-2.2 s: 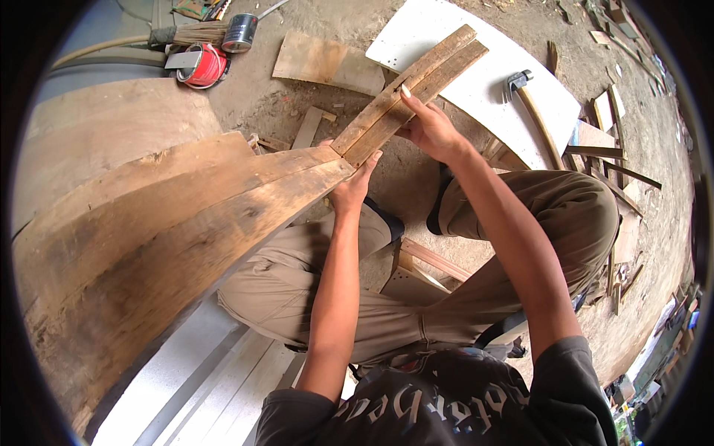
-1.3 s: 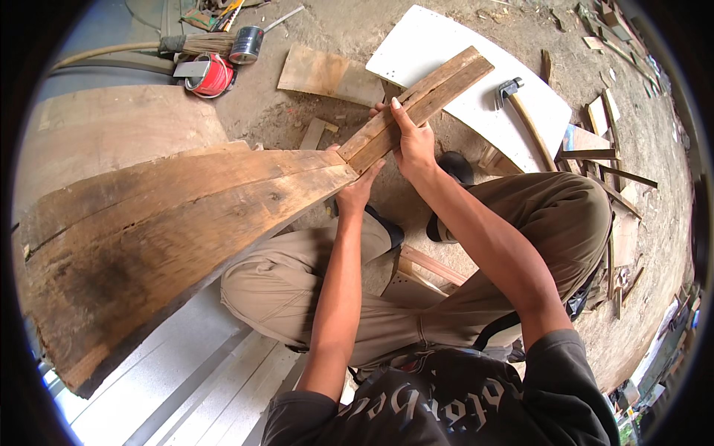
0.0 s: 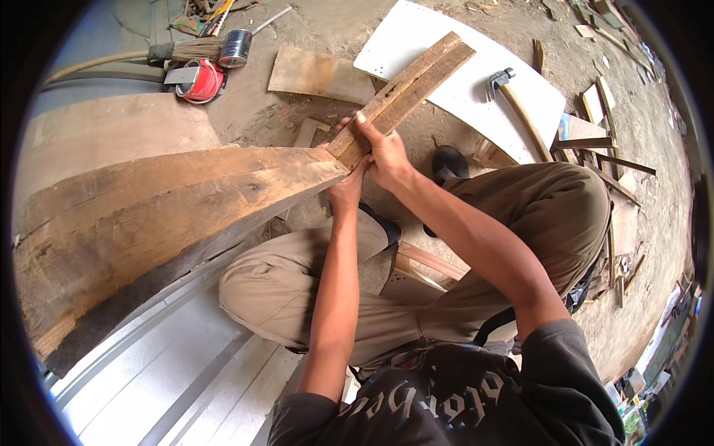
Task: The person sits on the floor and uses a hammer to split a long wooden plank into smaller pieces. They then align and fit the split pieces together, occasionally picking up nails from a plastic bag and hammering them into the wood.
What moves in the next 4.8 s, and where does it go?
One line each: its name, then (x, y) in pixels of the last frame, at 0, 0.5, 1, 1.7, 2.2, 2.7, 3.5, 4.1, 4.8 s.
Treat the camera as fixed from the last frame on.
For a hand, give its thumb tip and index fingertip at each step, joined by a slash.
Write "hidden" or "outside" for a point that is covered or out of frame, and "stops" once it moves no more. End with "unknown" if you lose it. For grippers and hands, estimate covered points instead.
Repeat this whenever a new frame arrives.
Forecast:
long dark-edged wooden plank: (206, 221) (211, 212) (212, 224) (217, 246) (208, 244) (222, 254) (215, 243) (220, 190) (210, 187)
T-shaped joined wooden piece: (308, 156) (310, 155) (302, 162) (293, 176) (285, 180) (285, 185) (302, 170) (303, 152) (301, 152)
short wooden slat: (408, 99) (408, 101) (402, 98) (384, 101) (367, 97) (361, 99) (383, 101) (401, 92) (401, 93)
left hand: (369, 154)/(336, 145) (365, 153)/(337, 145) (363, 157)/(328, 147) (349, 164)/(316, 157) (337, 165)/(302, 160) (338, 165)/(300, 165) (360, 157)/(323, 152) (368, 154)/(328, 145) (370, 154)/(333, 143)
right hand: (362, 113)/(355, 117) (358, 119)/(347, 123) (363, 126)/(346, 135) (420, 146)/(425, 145) (387, 147)/(389, 143) (358, 129)/(356, 120) (407, 100)/(377, 111) (377, 98)/(378, 106) (379, 100)/(375, 104)

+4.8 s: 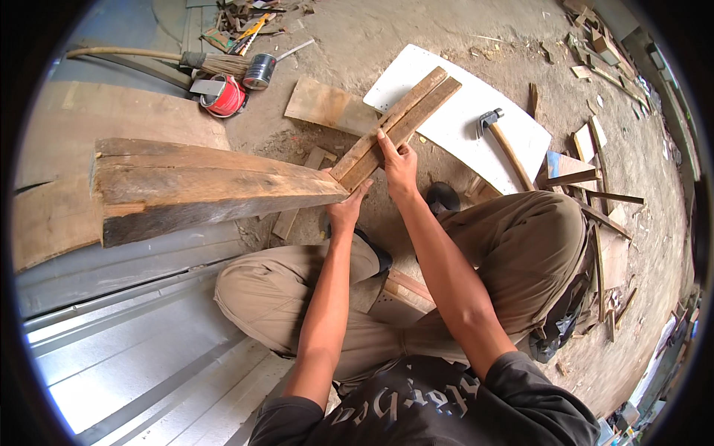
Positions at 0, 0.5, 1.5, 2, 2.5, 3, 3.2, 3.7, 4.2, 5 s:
long dark-edged wooden plank: (223, 192) (221, 197) (219, 190) (218, 179) (213, 179) (212, 176) (216, 176) (215, 171) (215, 171) (214, 187)

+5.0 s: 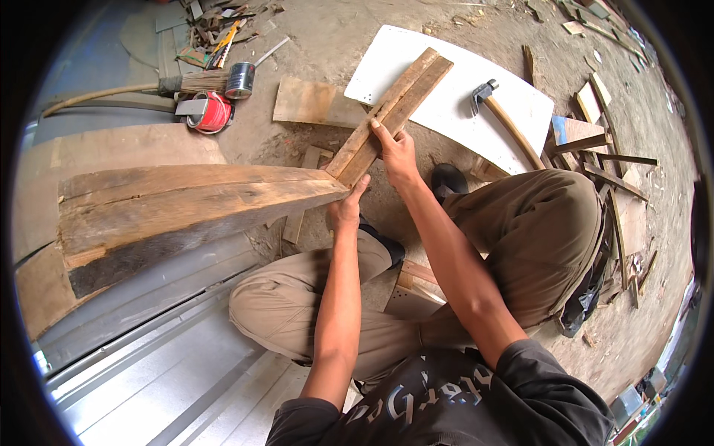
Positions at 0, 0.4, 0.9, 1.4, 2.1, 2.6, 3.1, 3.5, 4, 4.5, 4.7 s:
long dark-edged wooden plank: (210, 212) (212, 206) (212, 203) (212, 211) (213, 208) (214, 210) (212, 243) (205, 258) (202, 255) (209, 245) (210, 244)
small thin wood sliver: hidden hidden hidden hidden hidden (425, 138) (368, 164) (372, 163) (376, 162) stops
left hand: (368, 177)/(337, 160) (370, 175)/(341, 162) (372, 175)/(342, 159) (372, 175)/(339, 162) (372, 174)/(341, 160) (373, 174)/(339, 162) (368, 177)/(340, 165) (349, 181)/(339, 171) (342, 180)/(339, 171) (370, 175)/(344, 164) (369, 174)/(345, 164)
right hand: (375, 123)/(370, 126) (379, 122)/(375, 126) (381, 121)/(376, 125) (380, 120)/(373, 124) (379, 122)/(373, 126) (427, 138)/(416, 142) (365, 166)/(367, 162) (359, 186)/(350, 178) (359, 180)/(356, 168) (359, 160)/(367, 162) (359, 160)/(367, 164)

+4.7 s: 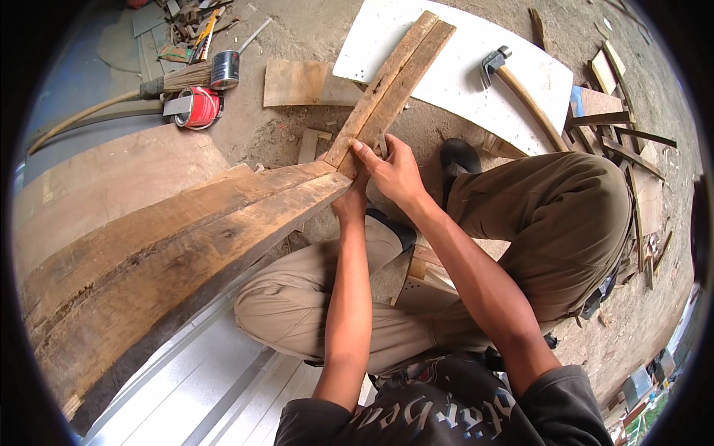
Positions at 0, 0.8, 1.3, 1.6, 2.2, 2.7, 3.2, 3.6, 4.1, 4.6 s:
long dark-edged wooden plank: (206, 254) (205, 249) (205, 249) (205, 250) (206, 248) (204, 250) (207, 252) (206, 251) (207, 250) (204, 237)
short wooden slat: (396, 94) (396, 93) (397, 94) (399, 93) (398, 95) (396, 95) (393, 95) (395, 92) (396, 92) (381, 94)
small thin wood sliver: (382, 145) (384, 144) (386, 144) (388, 143) (379, 145) (378, 146) (377, 134) (347, 169) (353, 168) (360, 167)
left hand: (371, 159)/(343, 149) (369, 158)/(340, 149) (371, 158)/(341, 149) (372, 159)/(341, 150) (371, 157)/(343, 149) (366, 157)/(339, 149) (368, 161)/(337, 151) (351, 165)/(334, 155) (359, 165)/(338, 154) (358, 163)/(325, 153)
right hand: (357, 145)/(367, 148) (358, 145)/(370, 148) (359, 145)/(370, 150) (360, 146)/(369, 152) (352, 150)/(355, 152) (351, 150)/(351, 153) (378, 142)/(387, 141) (356, 170)/(352, 164) (357, 175)/(352, 173) (379, 171)/(365, 162)

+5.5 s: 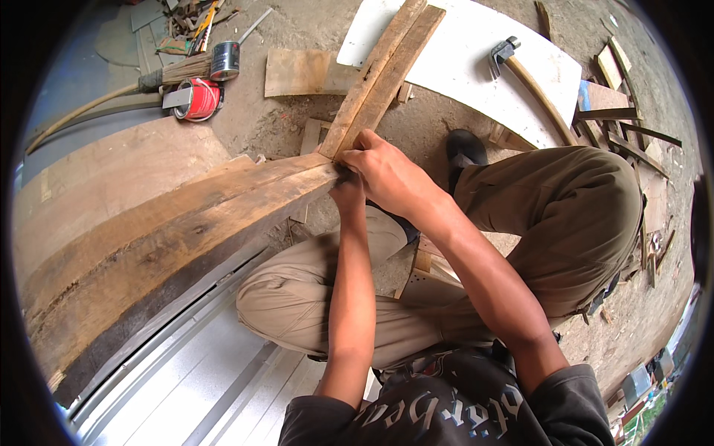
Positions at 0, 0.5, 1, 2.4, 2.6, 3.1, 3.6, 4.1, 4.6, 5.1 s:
long dark-edged wooden plank: (201, 234) (200, 243) (200, 242) (240, 264) (252, 261) (232, 244) (189, 201) (221, 221) (237, 230) (237, 203)
T-shaped joined wooden piece: (300, 163) (301, 166) (300, 166) (308, 165) (304, 175) (291, 171) (232, 188) (211, 262) (276, 159) (300, 174)
short wooden slat: (389, 80) (388, 82) (388, 81) (389, 85) (396, 86) (402, 71) (414, 53) stops
small thin wood sliver: hidden hidden hidden (387, 134) (397, 126) (405, 107) (388, 122) hidden hidden hidden
left hand: (353, 157)/(331, 147) (342, 161)/(331, 148) (347, 159)/(329, 149) (366, 160)/(338, 150) (360, 175)/(322, 164) (331, 175)/(308, 160) (284, 198)/(266, 162) (269, 243)/(267, 181) (243, 227)/(241, 203) (232, 228)/(255, 182)
right hand: (362, 173)/(346, 159) (355, 171)/(340, 154) (358, 171)/(345, 156) (364, 124)/(365, 126) (374, 115)/(375, 118) (385, 100)/(394, 92) (356, 152)/(374, 130) (332, 217)/(348, 207) (330, 149)/(361, 149) (366, 144)/(371, 139)

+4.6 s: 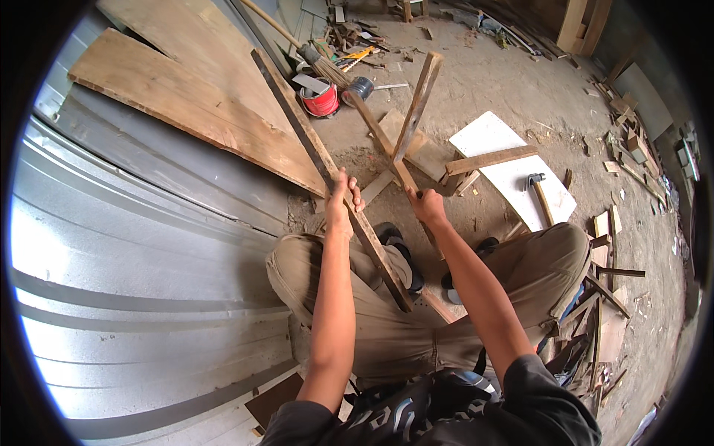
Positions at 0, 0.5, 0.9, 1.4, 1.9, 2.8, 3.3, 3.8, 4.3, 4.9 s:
long dark-edged wooden plank: (331, 178) (352, 162) (371, 156) (396, 77) (521, 34) (558, 61) (579, 88) (557, 98) stops
T-shaped joined wooden piece: (395, 158) (399, 177) stops
short wooden slat: (491, 158) (491, 158) (485, 158) (470, 110) (537, 140) (557, 149) (549, 156) (538, 147) (541, 147) (544, 146)
left hand: (345, 177)/(347, 167) (340, 170)/(368, 162) (363, 163)/(384, 156) (384, 79)/(410, 76) (532, 15)/(520, 42) (571, 61)/(547, 61) (570, 105)/(566, 70) (563, 116)/(565, 90) (561, 120)/(571, 82) (551, 121)/(540, 98)
right hand: (407, 187)/(420, 203) (418, 207)/(421, 207) (444, 195)/(454, 189) (459, 118)/(461, 94) (532, 116)/(522, 94) (556, 130)/(540, 108) (546, 128)/(541, 108) (537, 129)/(531, 116) (589, 138)/(592, 127) (573, 117)/(559, 96)

